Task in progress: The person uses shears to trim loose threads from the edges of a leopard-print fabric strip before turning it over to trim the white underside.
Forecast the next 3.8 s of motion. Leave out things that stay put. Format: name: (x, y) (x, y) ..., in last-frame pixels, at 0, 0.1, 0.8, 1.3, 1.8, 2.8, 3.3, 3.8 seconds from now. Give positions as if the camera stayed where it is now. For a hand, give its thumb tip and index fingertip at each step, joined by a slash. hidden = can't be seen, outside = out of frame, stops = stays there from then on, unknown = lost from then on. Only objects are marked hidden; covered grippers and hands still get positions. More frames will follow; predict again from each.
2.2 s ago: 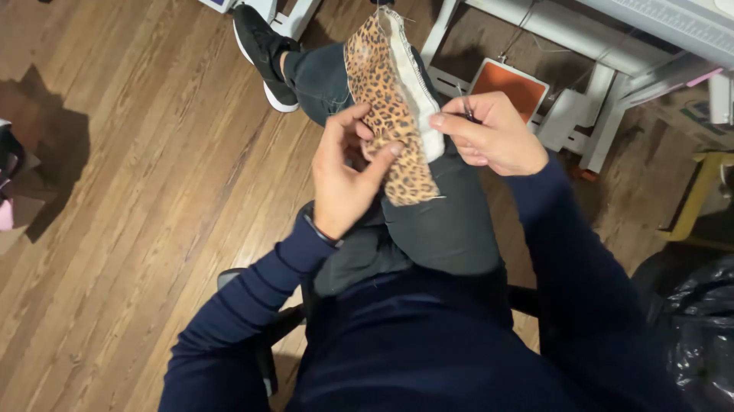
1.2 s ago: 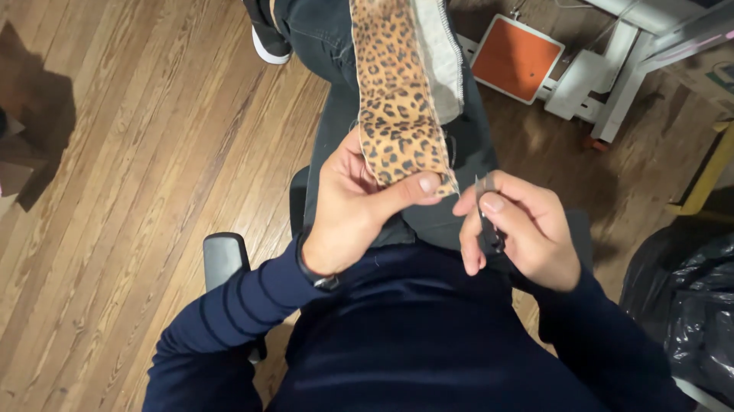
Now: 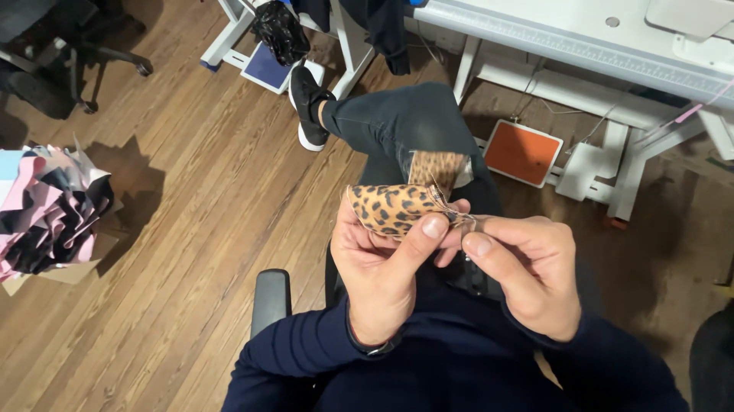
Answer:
leopard-print fabric strip: (404, 201) (403, 205) (403, 212) (401, 203) (400, 201) (403, 201) (405, 197) (416, 192)
black thread snips: (473, 243) (472, 244) (474, 240) (506, 234) (471, 226) (470, 226) (522, 220) (528, 182)
left hand: (430, 218)/(409, 202) (434, 219)/(416, 208) (439, 218)/(428, 210) (433, 206)/(415, 193) (434, 206)/(420, 190) (436, 207)/(427, 193) (435, 199)/(420, 181) (450, 214)/(420, 180)
right hand: (472, 240)/(448, 241) (471, 239)/(449, 241) (471, 234)/(452, 235) (524, 209)/(484, 217) (474, 215)/(449, 231) (475, 213)/(451, 230) (546, 197)/(510, 200) (530, 180)/(515, 175)

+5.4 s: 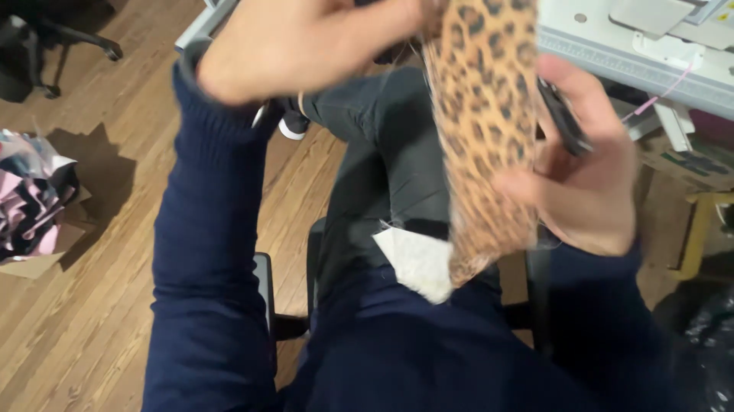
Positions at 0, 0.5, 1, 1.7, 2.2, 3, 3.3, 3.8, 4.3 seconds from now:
leopard-print fabric strip: (487, 149) (458, 166) (457, 169) stops
black thread snips: (562, 117) (517, 116) (476, 130) (487, 170) (483, 165) stops
left hand: (423, 13)/(426, 19) (406, 63)/(393, 64) unknown
right hand: (499, 171)/(527, 63) (493, 118)/(497, 101) (453, 145)/(473, 115) (472, 171)/(475, 165) (468, 163)/(473, 157) (468, 164)/(473, 163) stops

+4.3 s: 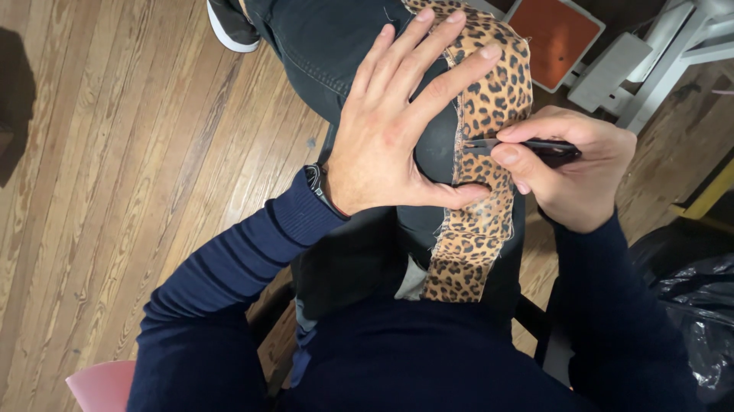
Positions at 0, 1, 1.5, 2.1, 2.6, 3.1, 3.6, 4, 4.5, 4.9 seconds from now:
leopard-print fabric strip: (484, 165) (484, 165) (484, 165) (484, 165) (484, 165) (490, 181) (504, 227) (422, 389) outside outside
black thread snips: (523, 149) (532, 148) (527, 147) (525, 147) (526, 148) (629, 144) (687, 158) (573, 263) outside outside
left hand: (489, 197)/(485, 58) (488, 197)/(487, 60) (490, 199)/(486, 60) (485, 197)/(484, 63) (487, 200)/(487, 61) (422, 257)/(413, 256) (437, 362)/(437, 336) outside/(347, 393) outside/(338, 403) outside
right hand: (501, 144)/(507, 140) (507, 144)/(507, 135) (505, 144)/(502, 136) (501, 146)/(498, 138) (507, 145)/(503, 138) (591, 150)/(603, 139) (614, 160)/(593, 178) (560, 269)/(564, 273) outside/(459, 376) outside

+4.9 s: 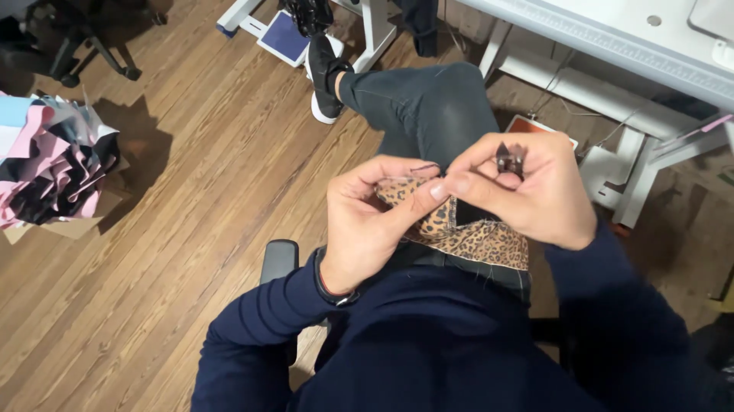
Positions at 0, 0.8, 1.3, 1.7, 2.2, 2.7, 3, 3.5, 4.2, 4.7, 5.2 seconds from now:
leopard-print fabric strip: (450, 229) (439, 216) (424, 226) (420, 232) (406, 224) (409, 223) (411, 224) (410, 220) (416, 212) (419, 223) (425, 222)
black thread snips: (510, 165) (513, 93) (489, 176) (465, 209) (472, 217) (471, 216) (471, 214) (471, 210) (464, 204) (472, 215) (469, 210)
left hand: (435, 191)/(432, 170) (430, 169)/(416, 151) (421, 216)/(415, 175) (441, 238)/(426, 189) (442, 225)/(431, 183) (443, 226)/(429, 183) (445, 225)/(431, 184) (446, 221)/(434, 179) (444, 213)/(438, 168) (437, 209)/(419, 151) (426, 192)/(412, 152)
right hand: (457, 182)/(453, 169) (463, 111)/(459, 120) (503, 168)/(467, 182) (471, 211)/(466, 200) (479, 220)/(466, 233) (474, 217)/(461, 229) (472, 219)/(461, 227) (473, 217)/(464, 233) (480, 190)/(480, 236) (487, 194)/(468, 241) (488, 191)/(454, 233)

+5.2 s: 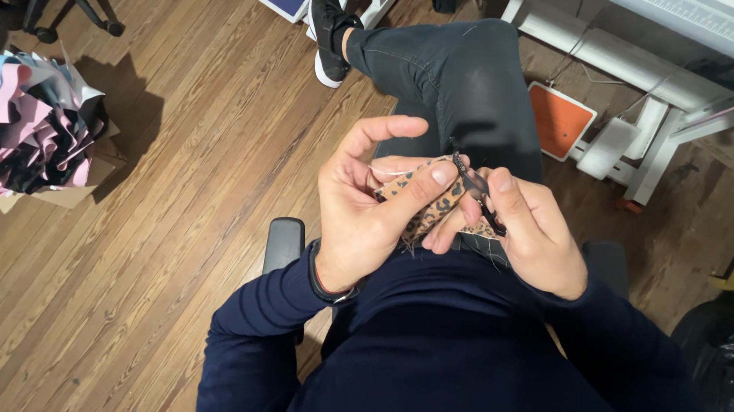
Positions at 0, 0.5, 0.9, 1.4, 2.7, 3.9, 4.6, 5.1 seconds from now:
black thread snips: (481, 192) (481, 193) (479, 194) (478, 194) (478, 193) (482, 197) (482, 193) (511, 188)
left hand: (436, 172)/(420, 126) (439, 173)/(423, 134) (436, 171)/(416, 137) (436, 171)/(413, 136) (442, 175)/(417, 138) (447, 179)/(424, 138) (452, 183)/(436, 141) (455, 180)/(444, 144)
right hand: (503, 171)/(463, 218) (504, 171)/(468, 218) (502, 170)/(468, 220) (502, 170)/(450, 212) (502, 170)/(464, 218) (505, 171)/(466, 219) (501, 169)/(478, 219) (540, 154)/(505, 205)

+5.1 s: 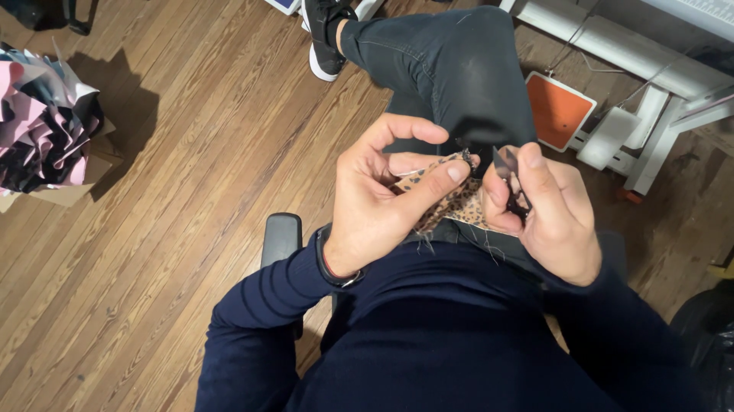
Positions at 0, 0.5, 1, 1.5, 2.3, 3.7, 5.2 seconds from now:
leopard-print fabric strip: (445, 203) (439, 204) (439, 204) (438, 200) (434, 195) (432, 195) (437, 203)
black thread snips: (510, 181) (490, 189) (487, 188) (486, 190) (483, 184) (482, 189) (471, 169)
left hand: (454, 174)/(442, 137) (444, 168)/(427, 134) (447, 172)/(427, 136) (449, 175)/(428, 139) (454, 180)/(432, 142) (450, 181)/(430, 144) (433, 170)/(402, 153)
right hand: (540, 146)/(504, 199) (507, 159)/(482, 211) (503, 160)/(480, 209) (500, 164)/(480, 211) (501, 160)/(479, 206) (499, 166)/(479, 214) (458, 175)/(468, 162)

